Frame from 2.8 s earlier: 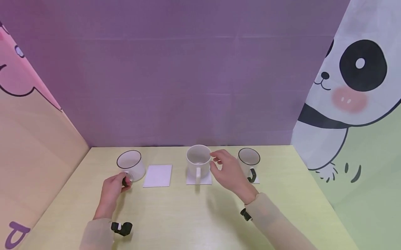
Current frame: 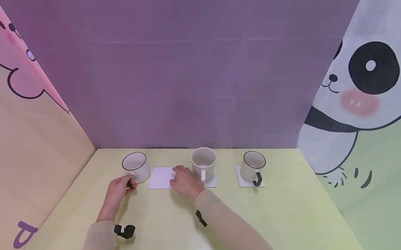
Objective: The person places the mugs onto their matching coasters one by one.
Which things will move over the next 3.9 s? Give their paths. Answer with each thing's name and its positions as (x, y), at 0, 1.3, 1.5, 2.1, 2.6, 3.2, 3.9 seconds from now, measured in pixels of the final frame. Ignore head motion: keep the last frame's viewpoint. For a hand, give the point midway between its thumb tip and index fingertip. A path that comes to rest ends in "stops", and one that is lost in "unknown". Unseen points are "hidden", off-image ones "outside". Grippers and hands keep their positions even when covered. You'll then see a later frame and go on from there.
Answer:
white mug with black rim and handle: (136, 168) (135, 168) (136, 167) (139, 161) (146, 159) (155, 164) (159, 168)
left hand: (130, 177) (130, 176) (130, 175) (132, 170) (139, 170) (148, 173) (153, 178)

